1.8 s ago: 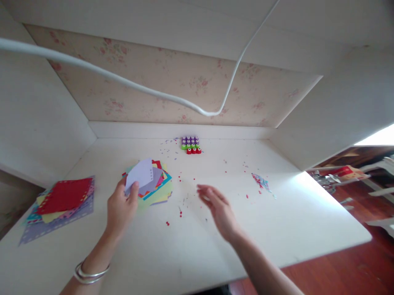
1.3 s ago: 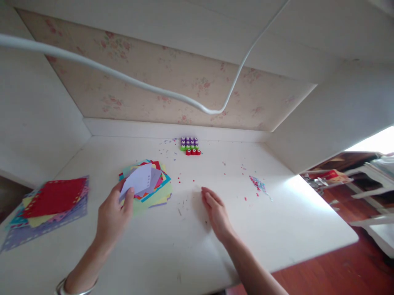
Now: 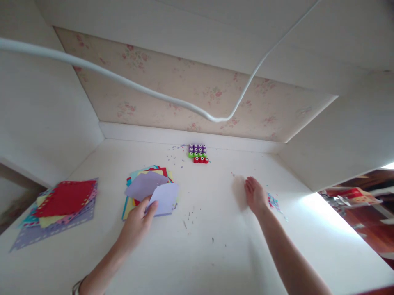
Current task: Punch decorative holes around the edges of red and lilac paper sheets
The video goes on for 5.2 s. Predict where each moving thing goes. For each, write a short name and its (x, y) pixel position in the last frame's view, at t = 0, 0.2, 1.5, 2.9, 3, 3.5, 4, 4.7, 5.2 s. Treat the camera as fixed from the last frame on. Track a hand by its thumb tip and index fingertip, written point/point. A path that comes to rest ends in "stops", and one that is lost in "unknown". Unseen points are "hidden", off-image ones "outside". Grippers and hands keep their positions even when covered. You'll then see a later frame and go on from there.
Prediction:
lilac paper sheet with punched edge: (164, 199) (160, 196) (156, 195) (160, 199) (159, 198) (160, 200) (163, 203) stops
left hand: (158, 202)/(159, 197) (154, 200)/(156, 196) (147, 198)/(149, 192) (151, 200)/(153, 195) (152, 200)/(153, 195) (152, 202)/(153, 196) (154, 205)/(156, 197) stops
right hand: (252, 178)/(249, 178) (261, 177)/(259, 178) (172, 148)/(172, 149) (228, 170)/(221, 163) (218, 169)/(211, 161) (240, 181)/(229, 173) (243, 173)/(238, 170) (261, 188)/(247, 189) (267, 183)/(259, 182)

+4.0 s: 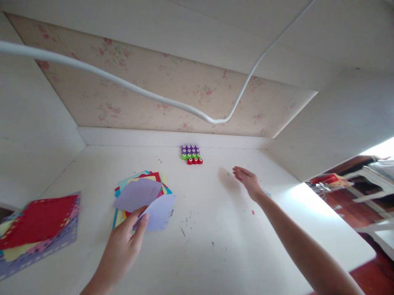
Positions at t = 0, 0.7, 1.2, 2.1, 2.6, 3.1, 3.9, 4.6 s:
lilac paper sheet with punched edge: (158, 212) (158, 212) (158, 212) (163, 228) (168, 227) (158, 217) (163, 212) (179, 215)
left hand: (148, 217)/(150, 207) (149, 216)/(149, 208) (150, 216)/(151, 207) (153, 225)/(160, 216) (157, 226)/(161, 216) (149, 213)/(154, 208) (155, 212)/(157, 207) (175, 220)/(179, 209)
right hand: (238, 171)/(233, 168) (256, 186)/(243, 187) (262, 179)/(254, 179) (173, 179)/(170, 172) (232, 184)/(229, 180) (182, 177)/(182, 170) (219, 197)/(214, 192) (207, 170)/(201, 164)

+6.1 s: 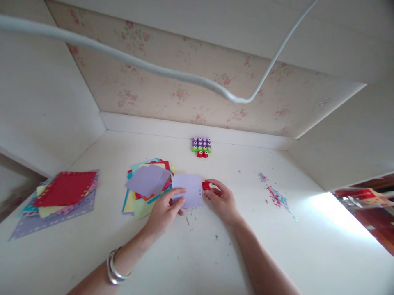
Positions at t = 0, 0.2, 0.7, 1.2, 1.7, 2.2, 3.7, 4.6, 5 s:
lilac paper sheet with punched edge: (187, 190) (187, 190) (187, 191) (188, 191) (188, 192) (187, 192) (187, 194) (188, 193) (200, 210)
small red craft punch: (206, 186) (205, 186) (205, 187) (205, 187) (204, 187) (203, 187) (203, 187) (201, 189) (210, 203)
left hand: (185, 196)/(184, 191) (185, 197)/(184, 191) (185, 198)/(185, 192) (186, 198)/(186, 192) (185, 198)/(186, 192) (185, 200)/(186, 193) (185, 200)/(187, 194) (189, 201)/(190, 192) (204, 223)/(202, 203)
right hand: (206, 191)/(206, 181) (204, 192)/(205, 182) (204, 192)/(204, 182) (204, 192)/(204, 183) (203, 193)/(203, 183) (204, 193)/(202, 185) (202, 192)/(202, 184) (202, 196)/(199, 187) (212, 208)/(206, 201)

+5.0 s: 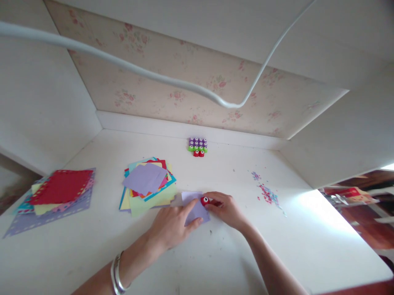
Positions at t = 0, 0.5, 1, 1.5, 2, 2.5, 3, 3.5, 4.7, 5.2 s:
lilac paper sheet with punched edge: (195, 207) (198, 214) (196, 211) (196, 211) (196, 210) (196, 211) (197, 210) (202, 220) (196, 212) (195, 211)
small red craft punch: (204, 201) (204, 203) (205, 204) (204, 205) (204, 203) (204, 204) (204, 202) hidden (210, 205) (229, 192)
left hand: (198, 219)/(197, 201) (199, 225)/(199, 209) (195, 222)/(199, 209) (195, 222)/(199, 209) (195, 222)/(199, 209) (195, 222)/(199, 209) (196, 221)/(199, 208) (213, 205)/(214, 188) (195, 218)/(197, 204) (193, 213)/(196, 204)
right hand: (206, 205)/(201, 198) (208, 200)/(202, 201) (207, 200)/(205, 203) (205, 201)/(205, 204) (203, 202)/(204, 207) (203, 200)/(206, 203) (204, 201)/(205, 208) (208, 204)/(210, 208) (211, 201)/(209, 199) (232, 195)/(228, 190)

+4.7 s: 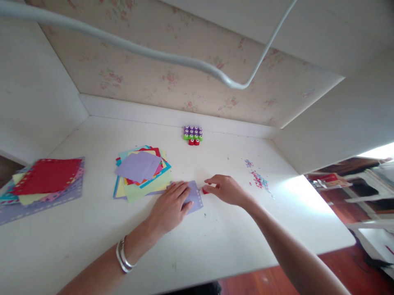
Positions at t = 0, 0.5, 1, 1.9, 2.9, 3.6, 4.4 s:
lilac paper sheet with punched edge: (191, 197) (190, 196) (191, 195) (190, 196) (185, 200) (186, 200) (183, 190)
small red craft punch: (206, 190) (224, 178) (237, 162) stops
small red craft punch: (197, 143) (197, 143) (197, 143) (197, 143) (200, 150) (202, 174) (197, 177)
left hand: (191, 203)/(193, 189) (189, 198)/(192, 189) (187, 198)/(192, 189) (187, 198)/(192, 191) (182, 196)/(180, 187) (183, 192)/(184, 187) (182, 185)/(183, 179)
right hand: (206, 186)/(204, 185) (226, 180)/(223, 176) (240, 164)/(240, 159) (243, 162)/(240, 156) (201, 150)/(198, 149) (209, 171)/(205, 171) (200, 177)/(199, 174)

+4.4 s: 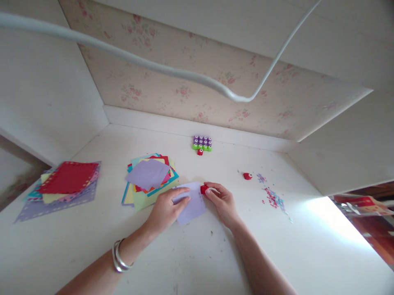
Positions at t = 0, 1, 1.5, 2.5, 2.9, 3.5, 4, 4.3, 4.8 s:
lilac paper sheet with punched edge: (190, 203) (191, 205) (193, 211) stops
small red craft punch: (204, 189) (204, 191) (200, 196) (200, 201) (201, 200) (201, 201) (206, 204) stops
left hand: (188, 198)/(190, 191) (190, 200)/(193, 193) (193, 206)/(195, 193) (195, 217)/(193, 201) (194, 217)/(194, 202) (194, 217)/(193, 203) (194, 218)/(194, 205) (196, 220)/(197, 205) (197, 222)/(196, 206)
right hand: (207, 191)/(207, 187) (206, 192)/(205, 188) (200, 196)/(200, 194) (202, 197)/(201, 200) (202, 199)/(201, 200) (200, 200)/(202, 205) (211, 201)/(208, 200) (210, 211)/(202, 202) (210, 203)/(206, 202)

